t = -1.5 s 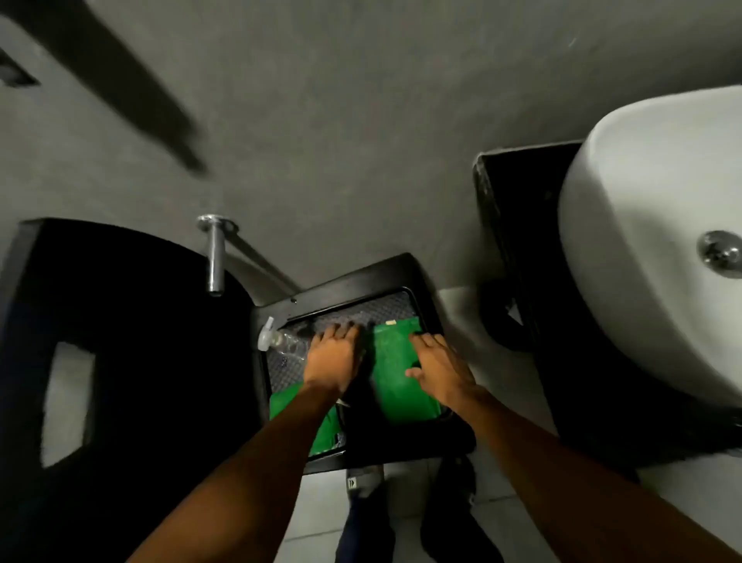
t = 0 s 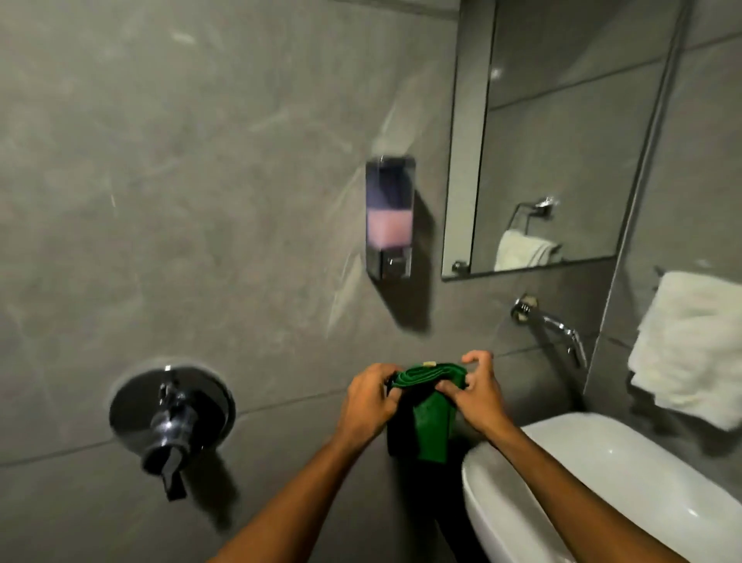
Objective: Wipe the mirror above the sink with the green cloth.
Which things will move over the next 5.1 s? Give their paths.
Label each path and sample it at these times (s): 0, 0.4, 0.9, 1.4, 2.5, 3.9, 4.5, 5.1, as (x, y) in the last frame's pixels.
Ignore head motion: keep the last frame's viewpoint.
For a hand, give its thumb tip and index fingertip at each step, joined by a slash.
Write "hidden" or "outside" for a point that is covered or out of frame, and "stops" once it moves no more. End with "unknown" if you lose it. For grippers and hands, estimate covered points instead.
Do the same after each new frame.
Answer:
folded green cloth: (424, 411) (488, 220) (473, 167) (479, 106) outside outside outside (646, 92)
left hand: (397, 394)/(403, 375) (462, 188)/(468, 168) (423, 54)/(429, 5) (430, 50)/outside (443, 11)/outside (449, 18)/outside (448, 19)/outside (446, 37)/outside
right hand: (438, 389)/(462, 368) (509, 178)/(504, 169) (452, 160)/(466, 129) (452, 92)/(470, 50) outside outside outside (640, 61)/(661, 38)

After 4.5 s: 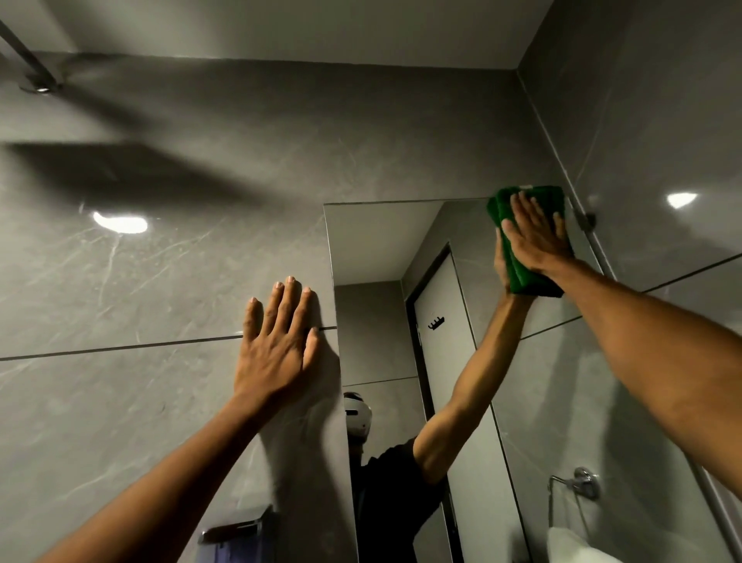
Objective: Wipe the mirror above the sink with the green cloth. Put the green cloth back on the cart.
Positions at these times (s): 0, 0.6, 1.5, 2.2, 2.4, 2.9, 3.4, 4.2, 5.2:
folded green cloth: (530, 240) (611, 343) outside outside outside (382, 473) (369, 292) (369, 481) hidden
left hand: (315, 330)/(303, 287) (317, 346)/(308, 301) (324, 371)/(310, 326) (326, 370)/(311, 325) (325, 369)/(309, 324) (318, 370)/(309, 326) (317, 369)/(309, 326) (359, 429)/(353, 416) unknown
right hand: (510, 218)/(518, 195) (580, 314)/(595, 288) (673, 546)/(709, 527) outside/(509, 547) outside/(403, 550) (342, 458)/(354, 408) (332, 279)/(341, 245) (394, 455)/(401, 410) unknown

